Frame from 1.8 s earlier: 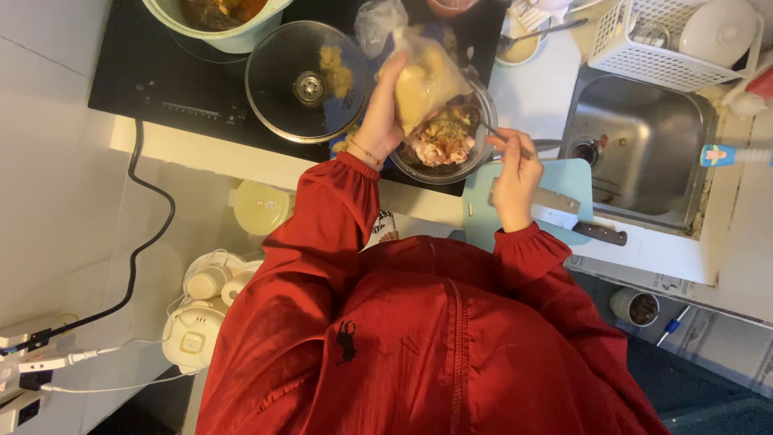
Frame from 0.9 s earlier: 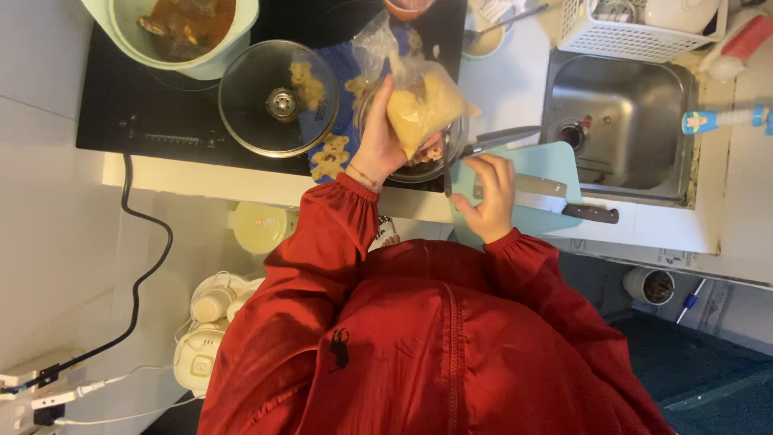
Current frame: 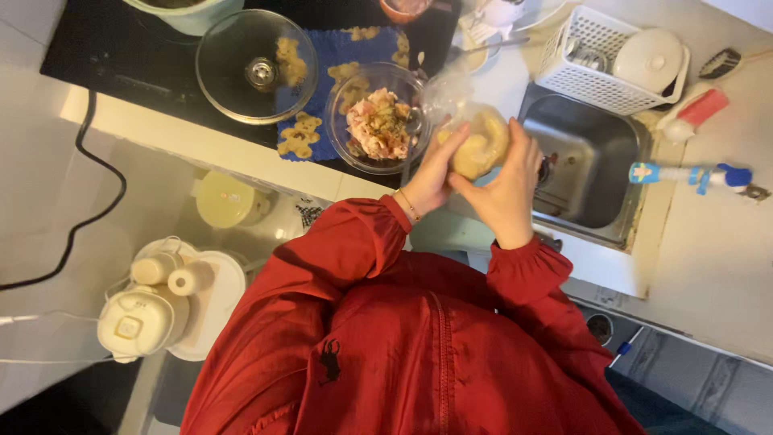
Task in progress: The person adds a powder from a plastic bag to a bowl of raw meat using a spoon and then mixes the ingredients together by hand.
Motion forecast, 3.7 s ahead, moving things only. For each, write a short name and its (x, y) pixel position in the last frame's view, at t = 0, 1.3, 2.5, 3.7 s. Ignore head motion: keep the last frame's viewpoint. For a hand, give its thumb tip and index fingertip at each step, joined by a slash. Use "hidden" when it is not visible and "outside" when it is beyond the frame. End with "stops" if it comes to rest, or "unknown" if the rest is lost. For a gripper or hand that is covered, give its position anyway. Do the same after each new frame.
clear plastic bag of yellow powder: (476, 139) (498, 123) (488, 114) (488, 114)
left hand: (470, 128)/(452, 115) (434, 213)/(438, 214) (486, 205)/(484, 210) (649, 156)/(632, 166)
right hand: (454, 184)/(511, 127) (497, 154)/(520, 99) (589, 157)/(596, 155) (707, 189)/(713, 177)

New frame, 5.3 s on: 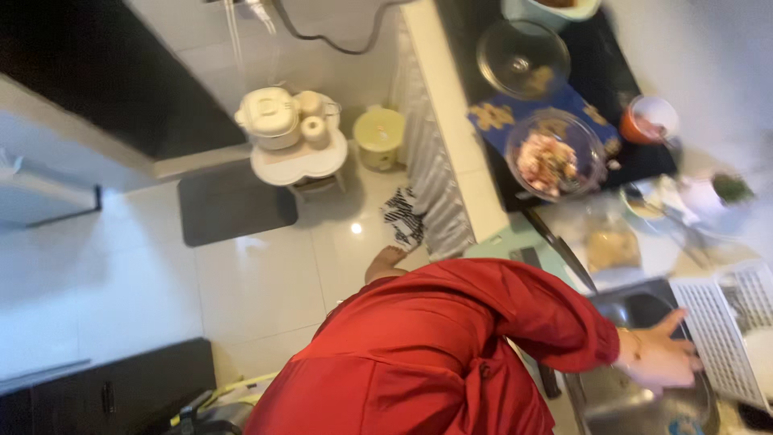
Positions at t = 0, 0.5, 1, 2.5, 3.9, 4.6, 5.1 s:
clear bowl of raw meat: (554, 155) (554, 155) (554, 155) (548, 231) (492, 214) (168, 238) (65, 306)
metal spoon: (556, 191) (556, 191) (556, 191) (556, 191) (535, 225) (315, 189) (277, 197)
left hand: (659, 402)/(686, 396) (666, 414)/(663, 385) (646, 409)/(632, 377) (492, 235)/(502, 228) (453, 199)/(470, 193) (172, 258)/(176, 262) (93, 324)/(102, 326)

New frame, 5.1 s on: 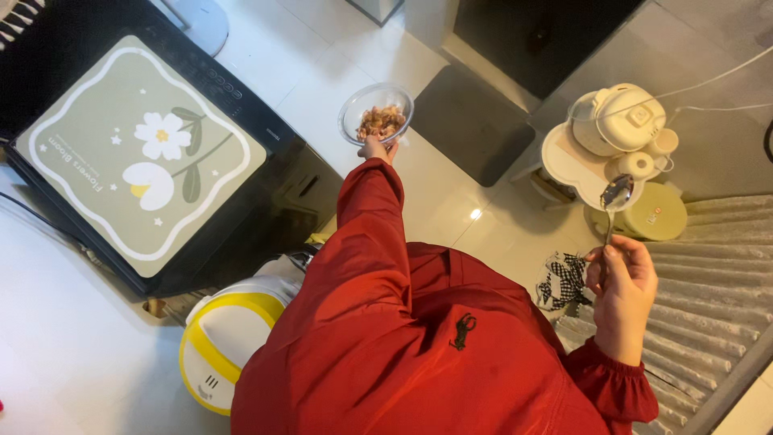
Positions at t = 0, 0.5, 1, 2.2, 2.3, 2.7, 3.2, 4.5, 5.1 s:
clear bowl of raw meat: (377, 116) (369, 116) (368, 115) (654, 372) (655, 389) (675, 420) (668, 390) (658, 361) (657, 364)
metal spoon: (611, 217) (615, 213) (616, 212) (642, 370) (647, 397) outside (614, 379) (646, 386) (653, 376)
left hand: (373, 144)/(368, 148) (368, 141)/(363, 148) (366, 140)/(360, 147) (637, 332)/(654, 325) (649, 354)/(651, 349) (666, 378)/(655, 380) (670, 356)/(649, 352) (671, 308)/(652, 310) (675, 316)/(654, 307)
right hand: (610, 254)/(613, 248) (611, 245)/(615, 237) (613, 244)/(616, 237) (655, 417)/(657, 402) outside outside (624, 429)/(626, 418) (673, 434)/(678, 432) (671, 402)/(669, 398)

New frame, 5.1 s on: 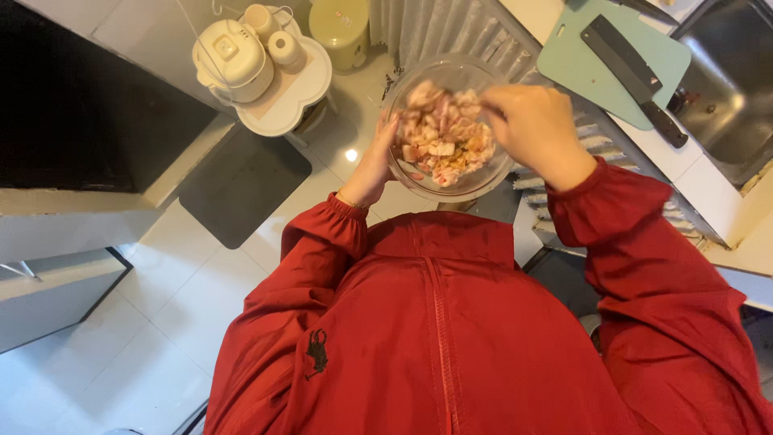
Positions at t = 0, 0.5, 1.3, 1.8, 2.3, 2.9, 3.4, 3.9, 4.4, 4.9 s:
clear bowl of raw meat: (451, 128) (446, 129) (431, 110) (433, 111) (425, 108) (437, 118) (454, 133) (440, 133) (434, 123) (418, 120)
metal spoon: (473, 104) (457, 139) (449, 149) (483, 107) (439, 145) (478, 100) (470, 124) (463, 152) (456, 125) (436, 126)
left hand: (399, 119)/(401, 109) (396, 125)/(387, 104) (386, 109)/(379, 108) (373, 109)/(392, 105) (376, 109)/(377, 104) (377, 115)/(393, 114) (395, 129)/(414, 122) (381, 123)/(402, 119) (373, 120)/(371, 105) (359, 118)/(374, 112)
right hand: (488, 116)/(486, 116) (487, 163)/(478, 156) (466, 151)/(473, 156) (514, 113)/(526, 109) (454, 149)/(467, 152) (514, 110)/(515, 119) (498, 133)/(499, 129) (528, 136)/(494, 152) (509, 139)/(486, 127) (485, 147)/(469, 146)

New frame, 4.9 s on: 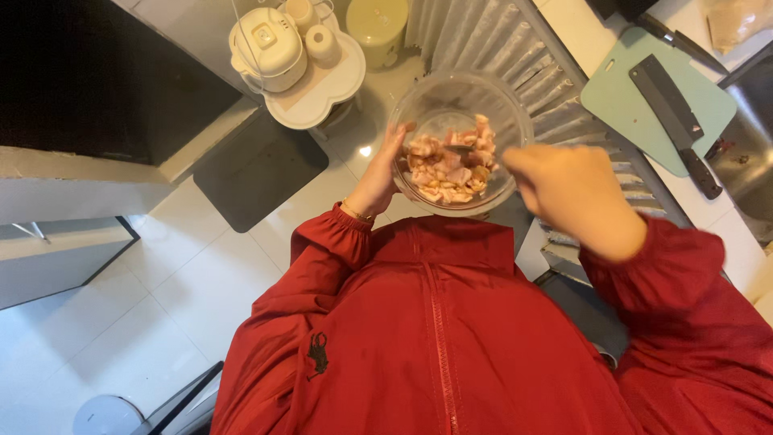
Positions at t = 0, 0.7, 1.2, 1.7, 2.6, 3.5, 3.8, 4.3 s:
clear bowl of raw meat: (460, 143) (473, 139) (470, 140) (468, 151) (472, 149) (477, 154) (484, 161) (475, 158)
metal spoon: (478, 152) (518, 127) (471, 151) (464, 159) (492, 178) (486, 170) (482, 165) (478, 175)
left hand: (402, 134)/(414, 127) (421, 128)/(410, 111) (415, 133)/(407, 117) (413, 138)/(422, 129) (419, 140)/(420, 128) (428, 145)/(419, 132) (434, 150)/(423, 133) (420, 145)/(430, 135)
right hand: (526, 180)/(510, 176) (541, 151)/(539, 149) (499, 178)/(491, 171) (509, 181)/(492, 173) (524, 204)/(519, 202) (518, 210)/(509, 198) (517, 202)/(508, 193) (512, 184)/(498, 186)

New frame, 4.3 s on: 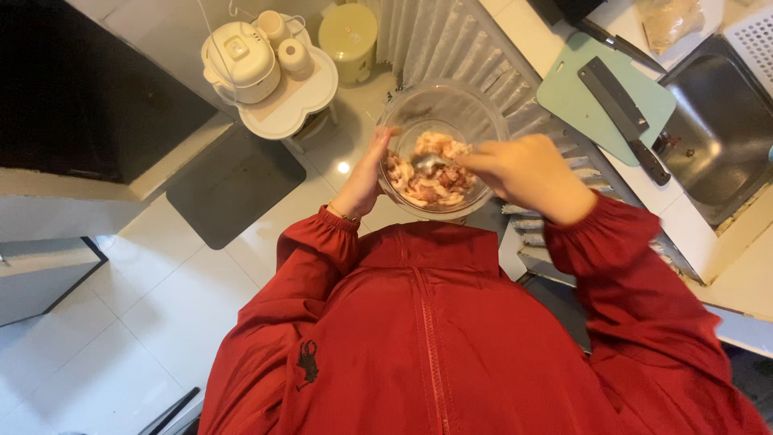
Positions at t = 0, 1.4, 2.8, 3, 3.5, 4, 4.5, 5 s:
clear bowl of raw meat: (442, 150) (433, 142) (430, 140) (427, 143) (428, 141) (423, 127) (426, 129) (435, 129)
metal spoon: (444, 162) (452, 145) (479, 108) (418, 125) (436, 156) (471, 132) (434, 130) (472, 135)
left hand: (388, 136)/(400, 132) (385, 141)/(379, 132) (372, 132)/(381, 119) (372, 131)/(373, 125) (375, 134)/(374, 122) (374, 122)/(373, 113) (380, 130)/(372, 120) (380, 122)/(375, 113)
right hand: (476, 169)/(464, 172) (476, 151)/(473, 160) (519, 121)/(517, 129) (451, 142)/(439, 136) (478, 163)/(455, 160) (520, 131)/(512, 145) (461, 143)/(458, 156) (503, 151)/(488, 142)

